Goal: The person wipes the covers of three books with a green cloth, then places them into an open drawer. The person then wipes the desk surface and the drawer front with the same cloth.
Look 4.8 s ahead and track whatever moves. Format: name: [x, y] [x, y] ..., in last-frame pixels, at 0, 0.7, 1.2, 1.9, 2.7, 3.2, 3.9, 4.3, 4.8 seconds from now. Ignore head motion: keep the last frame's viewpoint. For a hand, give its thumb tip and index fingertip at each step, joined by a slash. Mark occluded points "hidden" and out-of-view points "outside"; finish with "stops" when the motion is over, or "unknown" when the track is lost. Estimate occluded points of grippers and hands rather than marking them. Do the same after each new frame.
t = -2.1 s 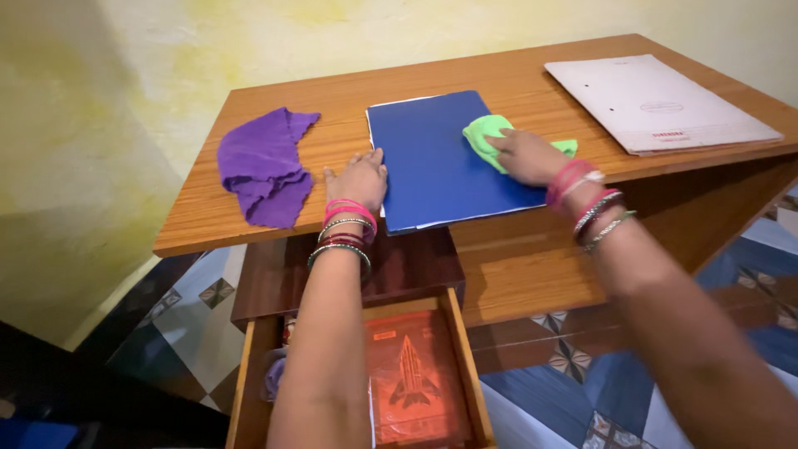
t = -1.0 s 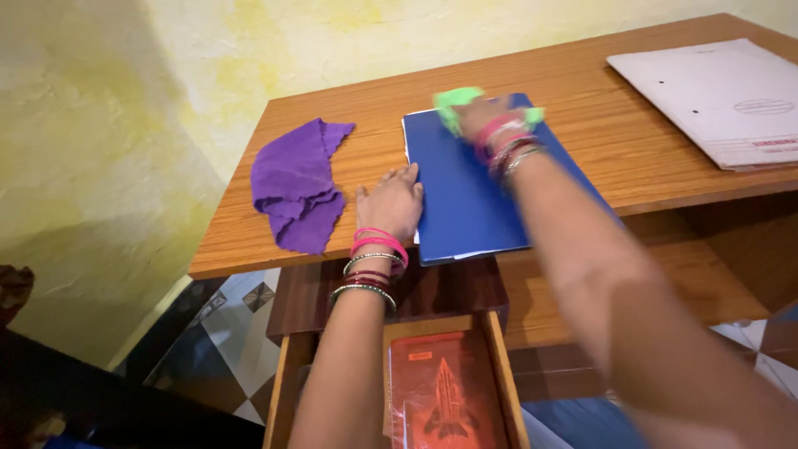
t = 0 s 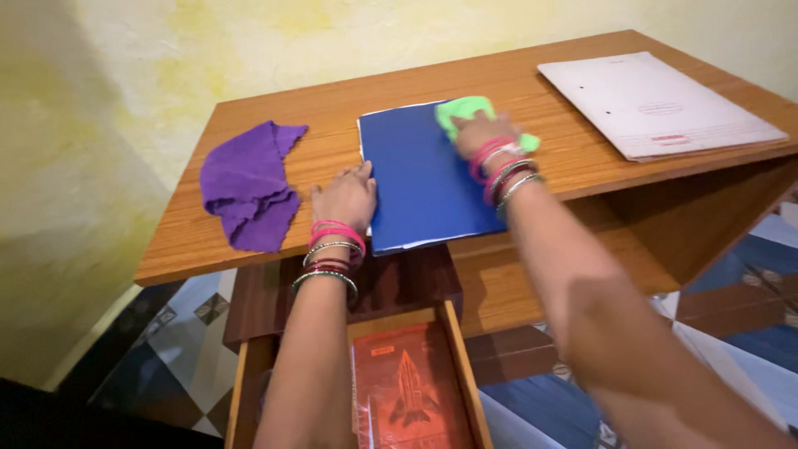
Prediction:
green cloth: [468, 117] [480, 169] [491, 181] [480, 209] [510, 334] [548, 300] [463, 409] [466, 392] [471, 355]
blue file folder: [431, 175] [431, 175] [447, 180] [462, 217] [482, 259] [437, 329] outside [380, 434] [399, 372]
left hand: [371, 183]/[366, 165] [372, 180]/[369, 162] [376, 178]/[374, 165] [357, 226]/[351, 207] [425, 273]/[395, 252] [380, 350]/[353, 310] outside/[274, 425] [312, 444]/[318, 413] [346, 381]/[340, 360]
right hand: [459, 135]/[448, 116] [463, 197]/[456, 169] [504, 203]/[477, 178] [488, 229]/[477, 210] [496, 297]/[510, 276] [545, 297]/[519, 273] [425, 402]/[406, 388] [432, 384]/[431, 384] [458, 366]/[473, 352]

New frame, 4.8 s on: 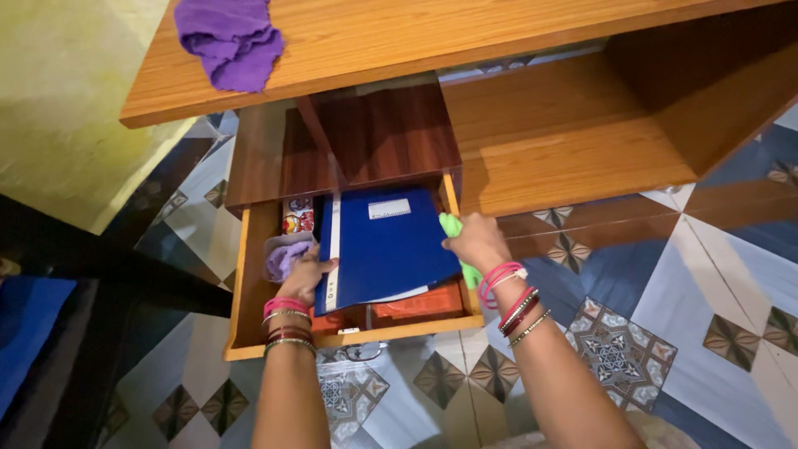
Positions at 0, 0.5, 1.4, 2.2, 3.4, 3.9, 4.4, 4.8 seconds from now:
green cloth: [458, 237] [446, 236] outside outside outside outside outside outside
blue file folder: [384, 246] [409, 254] stops
white file folder with red print: outside outside outside outside [482, 3] stops
left hand: [336, 262]/[332, 246] [359, 278]/[338, 254] [460, 56]/[431, 27] [458, 51]/[433, 23] [401, 41]/[388, 22] stops
right hand: [443, 245]/[460, 235] [449, 245]/[456, 220] outside [559, 9]/outside outside [399, 14]/[376, 4] [410, 10]/outside [507, 5]/outside

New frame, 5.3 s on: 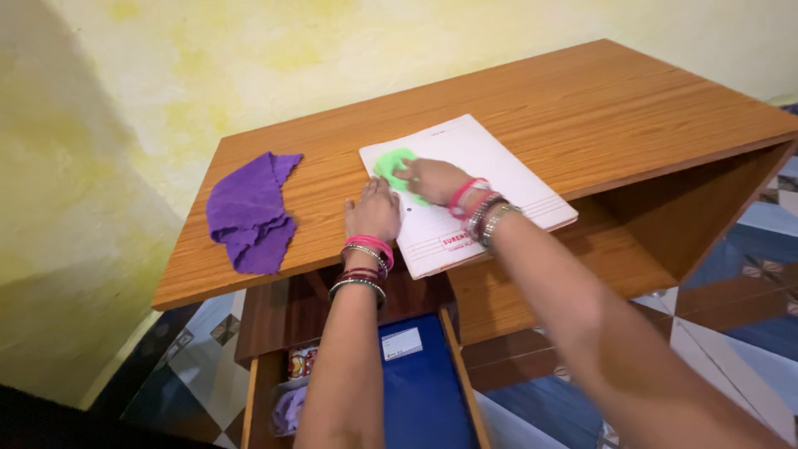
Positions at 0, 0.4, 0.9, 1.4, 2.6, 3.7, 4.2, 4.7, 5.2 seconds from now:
green cloth: [395, 167] [426, 156] [426, 177] [447, 159] [464, 114] [471, 197] [449, 143] [421, 129] [462, 157]
right hand: [411, 185]/[397, 173] [438, 170]/[426, 165] [447, 196]/[442, 186] [452, 176]/[443, 166] [476, 126]/[461, 116] [486, 216]/[470, 208] [460, 156]/[450, 144] [431, 142]/[413, 131] [474, 171]/[461, 157]

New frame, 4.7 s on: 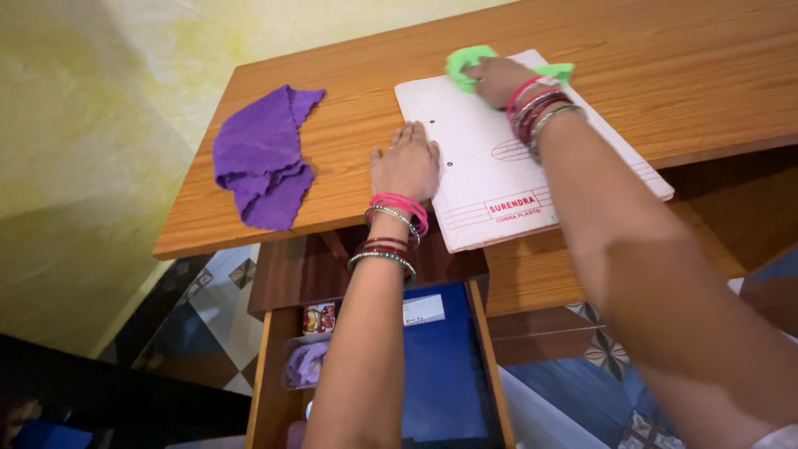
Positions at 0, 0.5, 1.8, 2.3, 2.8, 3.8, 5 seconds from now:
green cloth: [471, 67] [523, 106] [460, 144] [467, 149] [510, 130] [426, 72] [482, 161]
left hand: [431, 146]/[415, 125] [431, 142]/[414, 123] [479, 224]/[443, 180] [484, 212]/[445, 180] [471, 209]/[439, 186] [471, 206]/[435, 190] [450, 201]/[438, 192]
right hand: [481, 85]/[460, 71] [537, 126]/[521, 107] [459, 174]/[447, 148] [471, 182]/[456, 156] [521, 152]/[500, 136] [440, 92]/[428, 75] [479, 222]/[472, 160]

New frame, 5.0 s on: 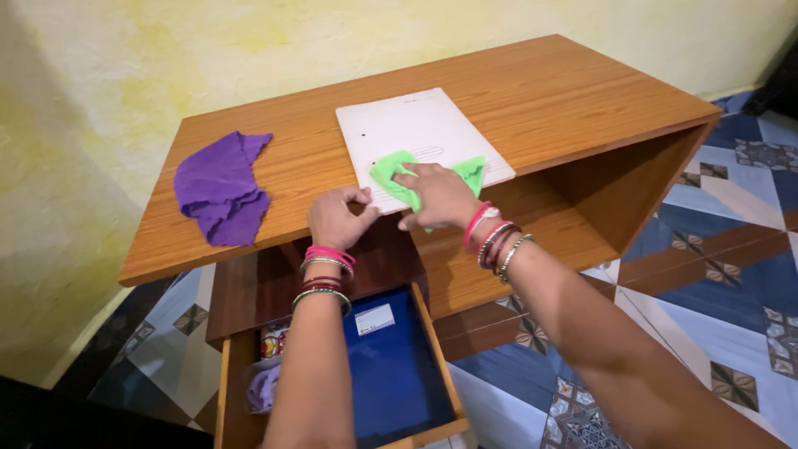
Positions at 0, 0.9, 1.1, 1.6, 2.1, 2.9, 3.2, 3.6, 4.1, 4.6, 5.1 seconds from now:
green cloth: [401, 175] [449, 182] [482, 200] [481, 129] [414, 135] [430, 97] [351, 129] [450, 115] [409, 165] [410, 180] [447, 107]
left hand: [378, 206]/[369, 201] [356, 174]/[348, 166] [370, 184]/[355, 187] [365, 180]/[357, 168] [362, 178]/[357, 175] [361, 180]/[360, 170] [361, 181]/[360, 174] [359, 177]/[360, 167] stops
right hand: [404, 224]/[394, 175] [460, 155]/[487, 143] [491, 173]/[508, 164] [476, 140]/[487, 121] [418, 148]/[409, 129] [425, 107]/[420, 87] [359, 144]/[343, 130] [456, 127]/[445, 111] [422, 176]/[404, 160] [412, 199]/[399, 175] [450, 118]/[442, 106]

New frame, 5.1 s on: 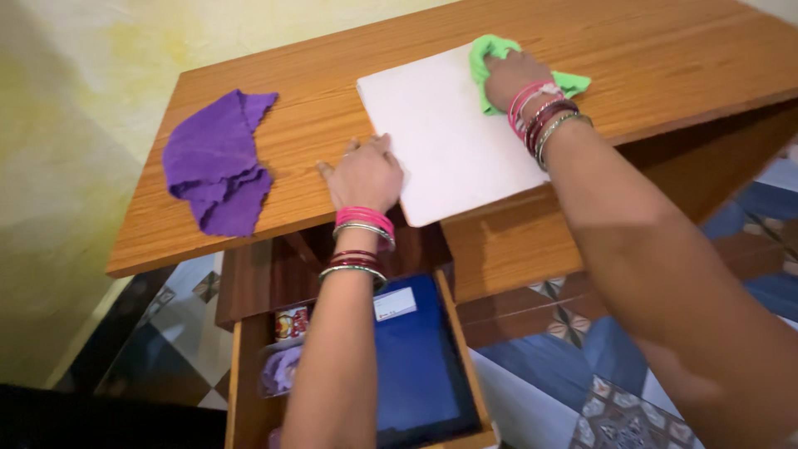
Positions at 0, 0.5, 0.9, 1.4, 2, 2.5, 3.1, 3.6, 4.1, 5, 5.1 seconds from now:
green cloth: [496, 62] [381, 93] [468, 92] [428, 152] [429, 147] [458, 115] [461, 148] [519, 282] [493, 276] [472, 304] [482, 300]
white file folder with red print: [461, 128] [461, 128] [461, 128] [461, 128] [461, 128] [461, 128] [471, 120] [475, 184] [327, 301] [355, 382] [366, 356]
left hand: [387, 153]/[388, 140] [390, 156]/[388, 145] [391, 153]/[387, 140] [395, 152]/[387, 132] [388, 150]/[385, 136] [390, 153]/[388, 140] [384, 148]/[367, 118] [407, 263]/[409, 232] [300, 387]/[263, 340] [295, 416]/[291, 378] [311, 385]/[302, 353]
right hand: [499, 77]/[490, 61] [392, 105]/[372, 91] [483, 109]/[464, 95] [435, 177]/[420, 149] [425, 172]/[419, 146] [455, 141]/[453, 110] [490, 168]/[461, 144] [531, 240]/[547, 210] [489, 279]/[473, 261] [464, 307]/[471, 297] [471, 304]/[485, 296]

